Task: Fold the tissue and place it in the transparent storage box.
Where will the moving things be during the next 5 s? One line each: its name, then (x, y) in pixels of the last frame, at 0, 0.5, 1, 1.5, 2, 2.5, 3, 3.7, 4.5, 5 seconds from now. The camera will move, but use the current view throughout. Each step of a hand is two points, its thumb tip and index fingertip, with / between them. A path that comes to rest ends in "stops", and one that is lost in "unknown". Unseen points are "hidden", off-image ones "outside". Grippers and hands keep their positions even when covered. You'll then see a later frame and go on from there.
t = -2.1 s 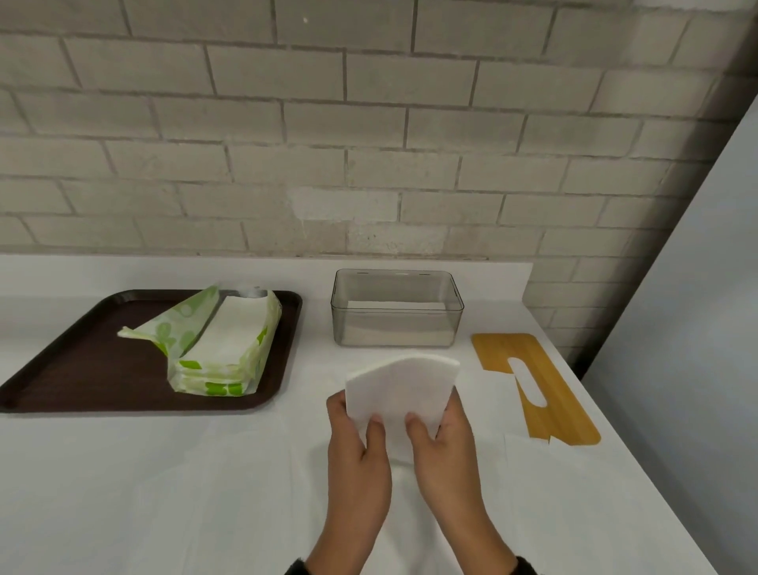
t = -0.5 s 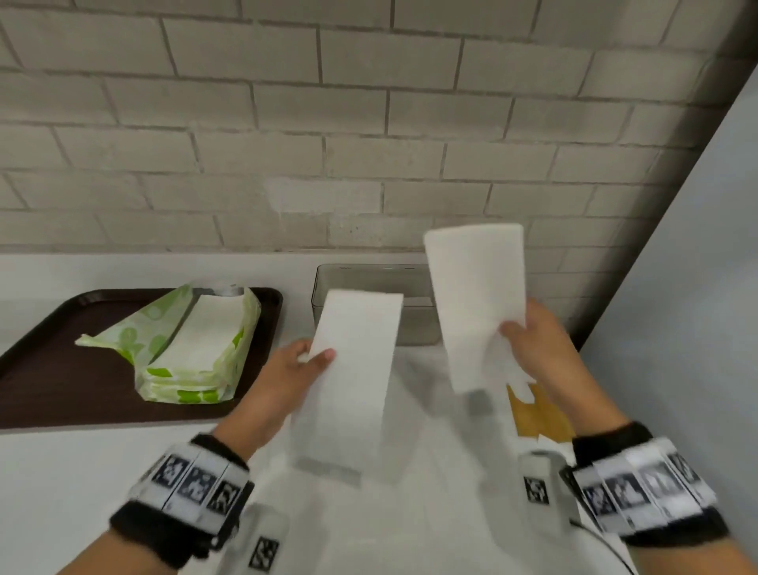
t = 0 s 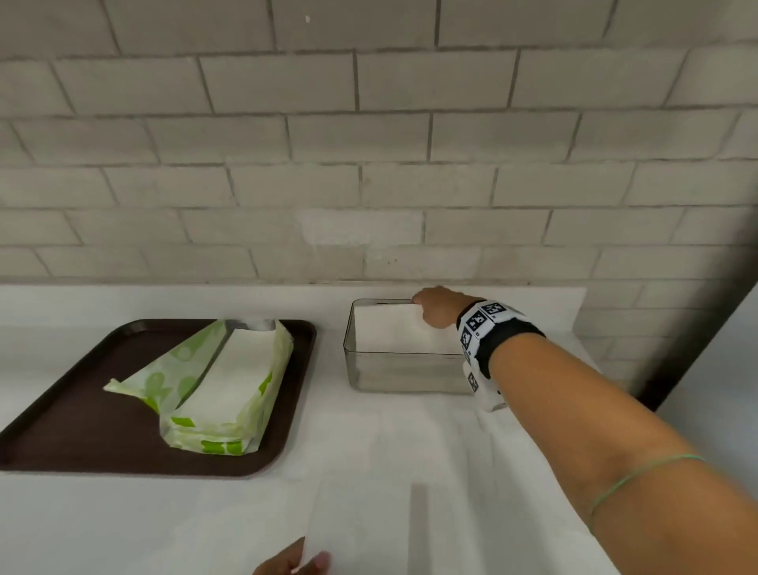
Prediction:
stack of folded white tissues: (400, 332) (407, 393) stops
stack of folded white tissues: (360, 490) (339, 529) (324, 565) (321, 573) (321, 551) outside outside outside outside outside
white tissue: hidden hidden (430, 531) (430, 531) (413, 498) hidden hidden hidden hidden hidden
white tissue: hidden hidden hidden hidden hidden hidden (417, 527) (408, 499) hidden hidden
white tissue: hidden hidden hidden hidden hidden hidden hidden hidden (426, 553) (409, 531)
right hand: (435, 312)/(418, 309) (436, 328)/(420, 306) (427, 491)/(451, 455) (415, 477)/(432, 466) (427, 413)/(406, 398) (391, 488)/(382, 473) (435, 485)/(466, 470) (422, 447)/(418, 431) (430, 473)/(443, 469) (418, 474)/(432, 475)

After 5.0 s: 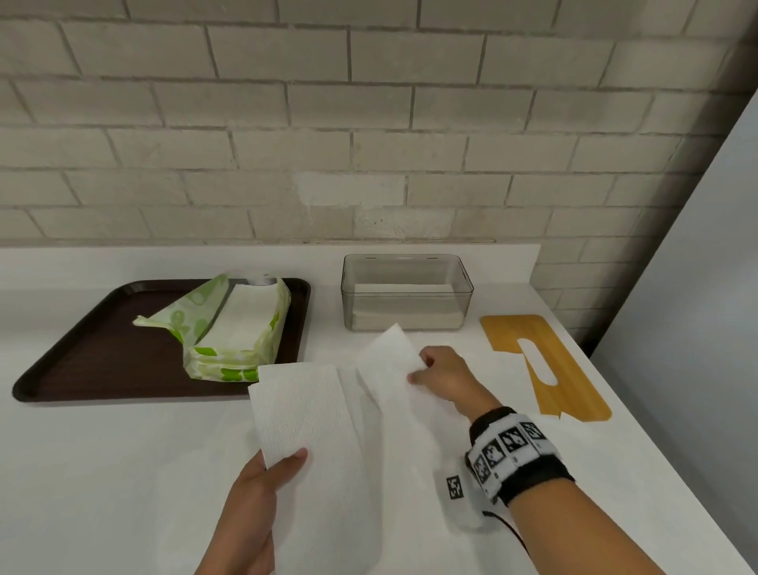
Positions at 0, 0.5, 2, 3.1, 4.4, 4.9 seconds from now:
stack of folded white tissues: (317, 465) (354, 450) (401, 423) (421, 385) (422, 369) (418, 370)
left hand: (309, 451)/(315, 433) (310, 398)/(357, 402) (335, 419)/(342, 404) (399, 377)/(406, 365) (401, 380)/(401, 349) (393, 386)/(393, 349)
right hand: (410, 379)/(421, 376) (376, 383)/(378, 378) (464, 419)/(467, 391) (437, 363)/(469, 329) (436, 373)/(450, 349) (424, 379)/(445, 348)

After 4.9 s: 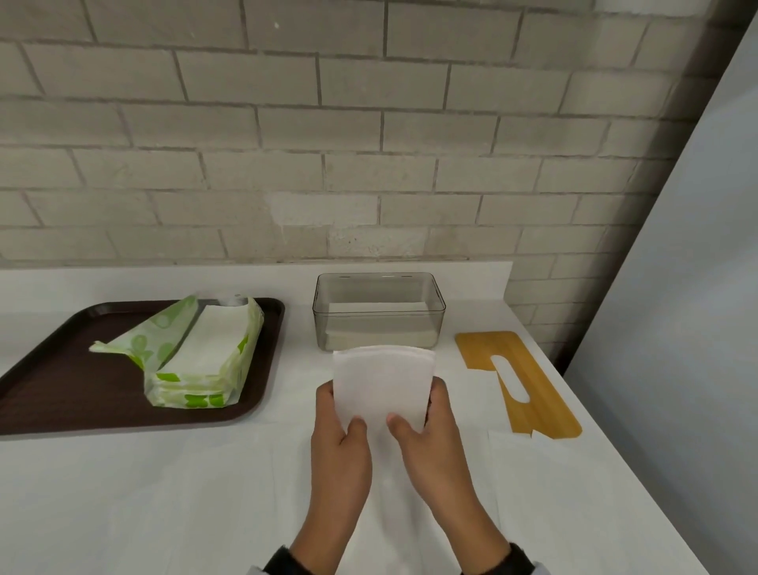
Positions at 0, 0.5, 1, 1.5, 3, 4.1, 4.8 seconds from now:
stack of folded white tissues: (383, 394) (380, 398) (318, 427) (318, 449) (336, 485) (335, 449) (354, 415)
white tissue: hidden hidden (442, 439) (442, 439) (442, 439) (434, 337) hidden
left hand: (358, 411)/(357, 373) (365, 416)/(360, 385) (302, 410)/(298, 389) (302, 426)/(307, 414) (283, 420)/(325, 423) (313, 406)/(335, 409) (347, 413)/(340, 399)
right hand: (389, 403)/(410, 370) (390, 415)/(390, 385) (472, 423)/(459, 411) (449, 420)/(469, 417) (386, 388)/(416, 387) (476, 278)/(466, 293) (361, 421)/(362, 399)

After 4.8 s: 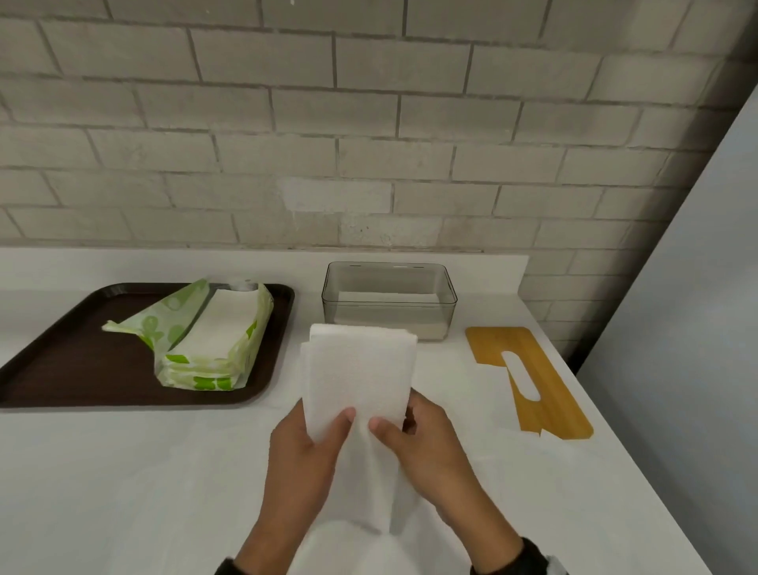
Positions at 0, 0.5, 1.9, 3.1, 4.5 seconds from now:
stack of folded white tissues: (358, 405) (361, 406) (399, 445) (342, 413) (381, 446)
left hand: (351, 403)/(345, 389) (358, 389)/(350, 370) (362, 492)/(367, 464) (325, 394)/(322, 373) (369, 412)/(372, 399)
right hand: (365, 412)/(367, 390) (366, 406)/(387, 373) (428, 392)/(438, 378) (426, 396)/(442, 366) (401, 391)/(422, 381)

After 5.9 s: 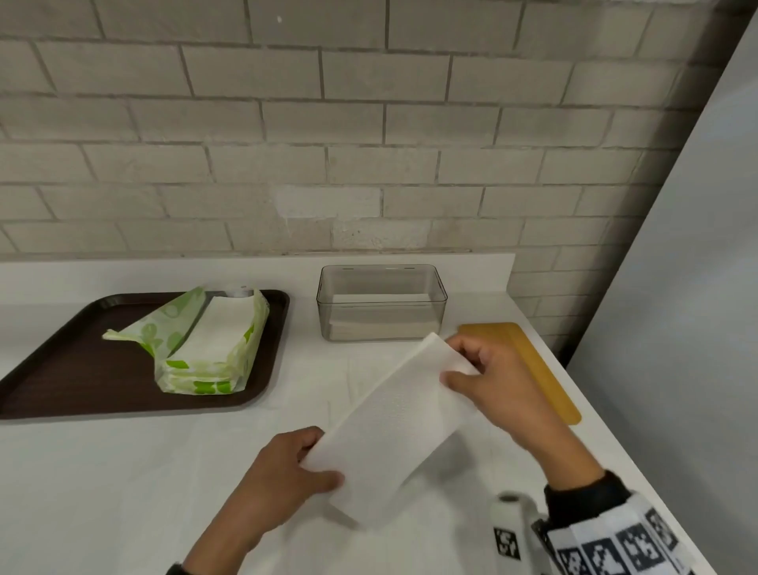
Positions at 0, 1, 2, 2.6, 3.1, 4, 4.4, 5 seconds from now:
stack of folded white tissues: (393, 429) (390, 395) (564, 346) (560, 362) (508, 293) (368, 298) (376, 307) (376, 307)
stack of folded white tissues: hidden hidden (394, 455) (394, 455) (418, 448) (309, 399) (329, 427) (305, 434)
left hand: (345, 477)/(344, 460) (366, 431)/(370, 389) (360, 422)/(391, 412) (397, 386)/(400, 360) (404, 399)/(405, 369) (294, 384)/(282, 361) (330, 421)/(309, 365) (295, 394)/(306, 395)
right hand: (439, 374)/(430, 361) (393, 412)/(397, 381) (551, 370)/(556, 346) (548, 385)/(549, 362) (508, 314)/(508, 294) (392, 303)/(388, 291) (416, 343)/(412, 341) (427, 368)/(435, 367)

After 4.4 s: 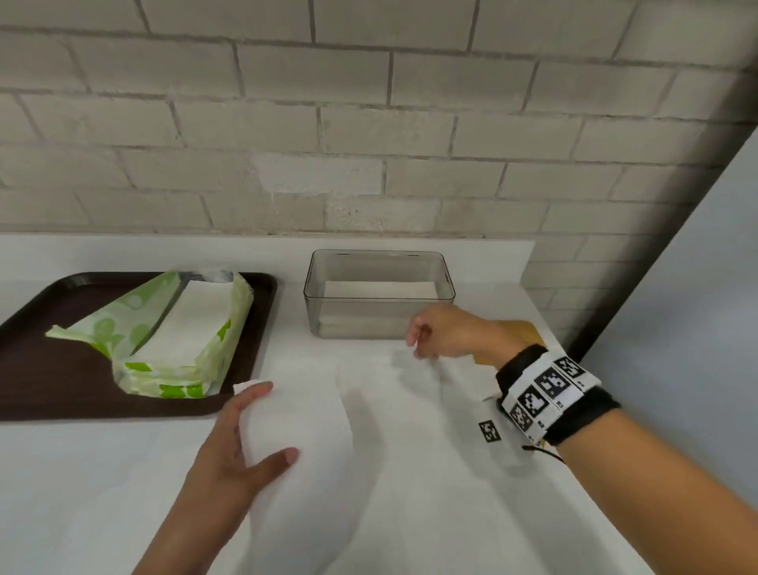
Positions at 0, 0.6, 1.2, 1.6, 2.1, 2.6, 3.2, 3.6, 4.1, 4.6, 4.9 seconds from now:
stack of folded white tissues: (302, 474) (269, 491) (291, 452) (340, 496) (82, 553) outside (325, 509) (212, 525) outside (158, 551) (198, 520)
white tissue: (409, 433) (402, 425) (398, 391) hidden hidden hidden hidden hidden hidden hidden hidden
white tissue: hidden hidden hidden hidden (304, 500) (284, 475) hidden hidden hidden hidden hidden
white tissue: hidden hidden hidden hidden hidden hidden hidden hidden (243, 536) (305, 505) (331, 466)
left hand: (307, 456)/(282, 389) (261, 431)/(277, 427) (267, 400)/(291, 389) (302, 413)/(330, 396) (74, 517)/(92, 487) (35, 535)/(69, 507) (259, 404)/(317, 403) (200, 471)/(218, 460) (54, 559)/(77, 543) (142, 502)/(165, 484) (190, 472)/(214, 459)
right hand: (416, 352)/(411, 348) (428, 376)/(437, 375) (433, 297)/(412, 289) (362, 353)/(366, 341) (313, 414)/(316, 407) (291, 390)/(300, 383) (360, 342)/(355, 356) (313, 369)/(303, 359) (228, 472)/(252, 433) (313, 382)/(314, 390) (367, 359)/(361, 370)

